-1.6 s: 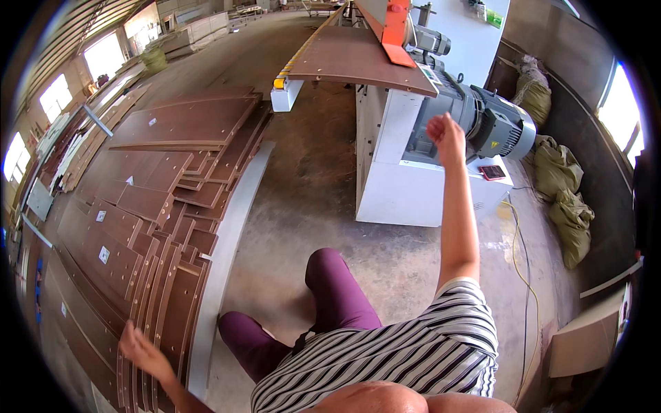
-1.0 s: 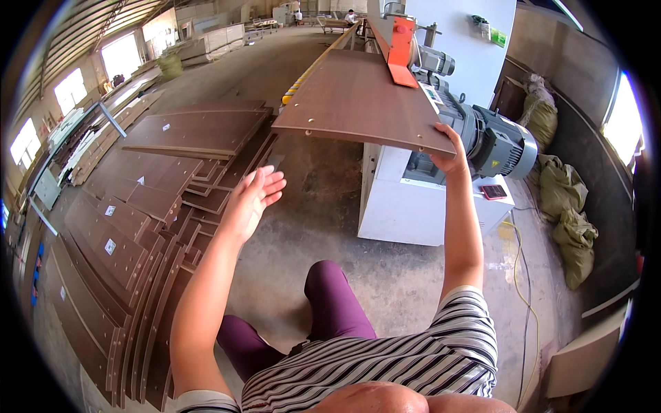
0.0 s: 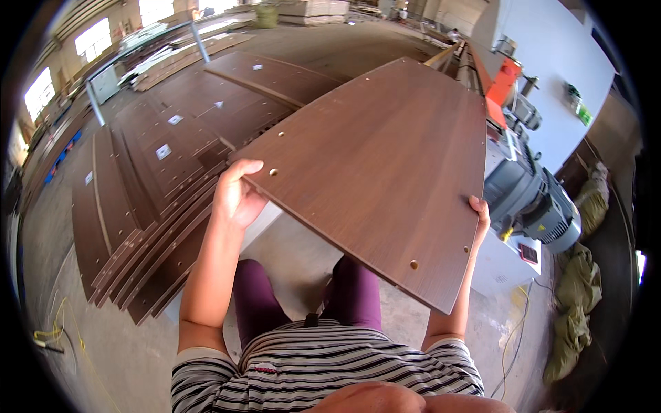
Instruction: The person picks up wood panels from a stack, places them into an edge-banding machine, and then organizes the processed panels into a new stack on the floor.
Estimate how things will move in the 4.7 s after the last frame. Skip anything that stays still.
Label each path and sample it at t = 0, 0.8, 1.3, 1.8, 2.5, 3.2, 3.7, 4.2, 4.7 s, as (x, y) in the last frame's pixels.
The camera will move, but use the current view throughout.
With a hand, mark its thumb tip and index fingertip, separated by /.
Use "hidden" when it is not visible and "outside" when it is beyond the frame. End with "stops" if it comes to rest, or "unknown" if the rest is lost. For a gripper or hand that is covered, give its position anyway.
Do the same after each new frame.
large wide brown panel: (382, 160) (274, 138) (277, 128) (269, 81) stops
small brown panel with label: hidden hidden hidden hidden hidden (479, 94) (491, 113) (459, 106) (260, 102)
left hand: (258, 161)/(269, 152) (212, 210)/(220, 196) (210, 181)/(223, 177) (296, 136)/(306, 148) (255, 273)/(252, 266) (252, 272)/(251, 269) (256, 269)/(255, 268) (258, 270)/(257, 268) (263, 283)/(261, 276)
right hand: (475, 198)/(459, 184) (365, 135)/(339, 129) (389, 149)/(361, 134) (330, 85)/(325, 90) (343, 250)/(344, 248) (426, 143)/(425, 142) (468, 105)/(471, 102) (460, 124)/(458, 115) (307, 134)/(296, 123)

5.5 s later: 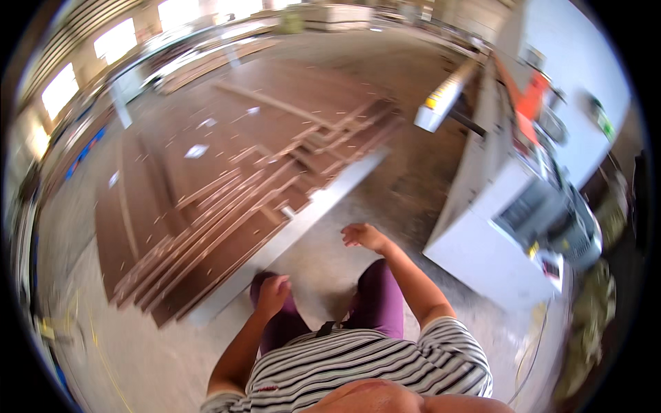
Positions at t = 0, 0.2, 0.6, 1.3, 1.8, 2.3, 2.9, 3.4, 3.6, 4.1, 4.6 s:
small brown panel with label: (198, 153) (198, 153) (198, 153) (198, 153) (198, 153) (198, 153) (198, 153) (198, 153) (198, 153) (198, 153) (187, 140)
grooved brown panel with label: hidden hidden hidden hidden hidden (523, 116) (523, 116) (531, 144) (528, 142) (486, 141) (325, 173)
left hand: (290, 283)/(289, 276) (306, 264)/(312, 255) (328, 362)/(404, 365) (398, 339)/(442, 364) (308, 280)/(311, 266) (285, 281)/(284, 276) (286, 279)/(285, 277) (289, 278)/(288, 275) (285, 277)/(284, 276) (253, 219)/(252, 207) (199, 160)/(194, 154)
right hand: (349, 234)/(344, 231) (370, 263)/(375, 257) (376, 265)/(378, 261) (378, 266)/(380, 263) (377, 265)/(378, 263) (380, 260)/(379, 260) (483, 154)/(477, 153) (509, 138)/(502, 137) (506, 136)/(503, 138) (516, 205)/(506, 182) (414, 242)/(389, 214)

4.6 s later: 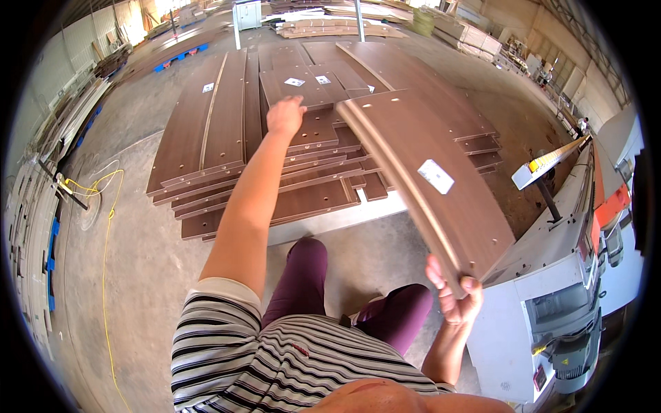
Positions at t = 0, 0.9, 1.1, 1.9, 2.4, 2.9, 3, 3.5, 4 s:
small brown panel with label: (295, 86) (286, 59) stops
grooved brown panel with label: (429, 178) (314, 127) (309, 114) (300, 107) stops
narrow brown panel with label: hidden hidden hidden hidden hidden (595, 229) (595, 229) (592, 243) (585, 243)
left hand: (301, 109)/(298, 101) (293, 163)/(301, 164) (282, 143)/(280, 148) (299, 136)/(297, 126) (226, 119)/(213, 112) (228, 119)/(215, 112) (226, 119)/(214, 112) (226, 121)/(215, 114) (232, 120)/(222, 114)
right hand: (467, 280)/(457, 244) (362, 232)/(354, 245) (382, 259)/(375, 261) (409, 290)/(415, 285) (409, 288)/(414, 284) (441, 277)/(444, 276) (482, 265)/(486, 264) (582, 247)/(595, 265) (585, 297)/(589, 294)

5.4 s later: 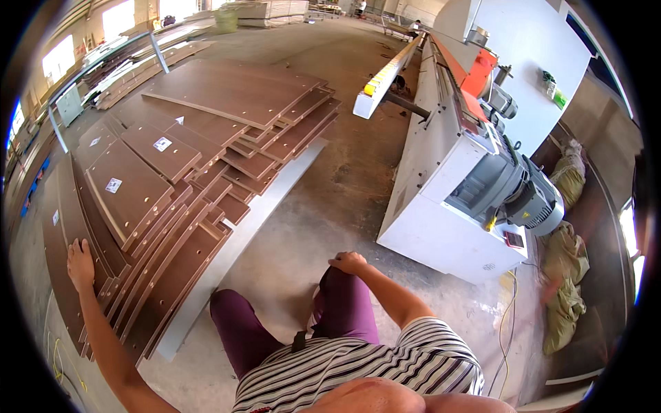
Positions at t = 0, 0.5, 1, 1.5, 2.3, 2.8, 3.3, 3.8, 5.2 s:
plain brown panel with drilled holes: hidden hidden hidden hidden (459, 93) (464, 113) (472, 121) (405, 101) (108, 146)
right hand: (329, 262)/(337, 258) (334, 256)/(338, 256) (335, 256)/(339, 256) (334, 257)/(337, 257) (347, 231)/(344, 232) (446, 119)/(438, 119) (460, 124)/(458, 125) (436, 173)/(425, 143) (329, 262)/(334, 261)

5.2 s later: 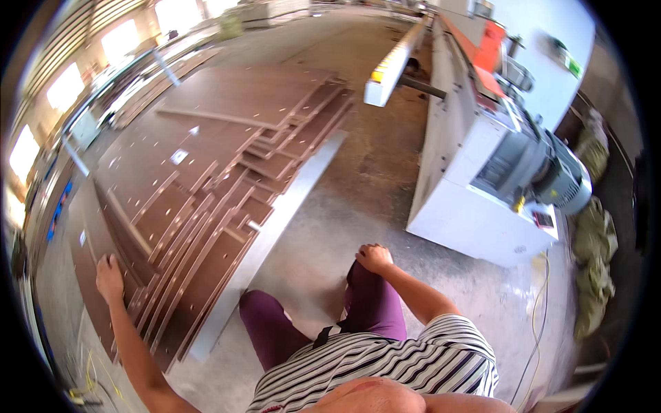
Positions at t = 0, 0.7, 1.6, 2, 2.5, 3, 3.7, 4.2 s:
left hand: (111, 256)/(104, 255) (147, 198)/(136, 187) (145, 198)/(133, 191) (145, 200)/(134, 192) (146, 199)/(136, 192) (149, 198)/(138, 190) (150, 200)/(140, 192) (145, 202)/(137, 196)
right hand: (358, 256)/(363, 254) (355, 257)/(360, 255) (356, 256)/(358, 255) (359, 255)/(362, 255) (361, 255)/(364, 255) (363, 254)/(365, 253) (363, 253)/(365, 252) (380, 211)/(375, 217)

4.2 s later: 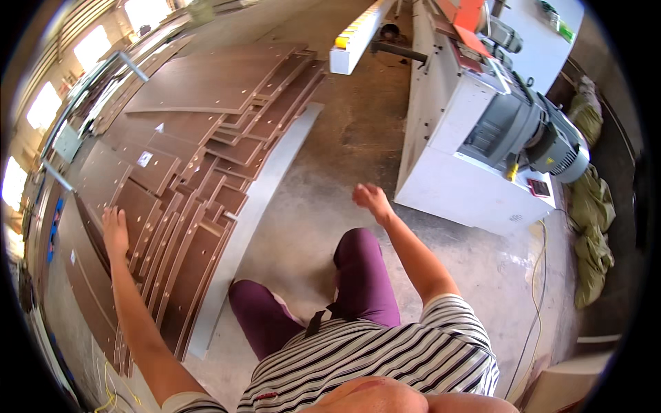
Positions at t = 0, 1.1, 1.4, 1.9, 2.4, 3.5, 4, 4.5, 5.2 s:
small brown panel with label: (449, 29) (440, 53) (291, 76) (137, 215) (132, 203) (120, 202) stops
left hand: (120, 214)/(112, 210) (123, 210)/(117, 206) (113, 208)/(105, 203) (99, 211)/(91, 203) (105, 207)/(99, 200) (168, 210)/(153, 185) (157, 198)/(146, 179) (151, 182)/(134, 177) (154, 189)/(134, 178)
right hand: (357, 186)/(353, 191) (437, 73)/(429, 68) (343, 132)/(330, 119) (179, 230)/(180, 238) (153, 225)/(169, 250) (338, 231)/(342, 230) stops

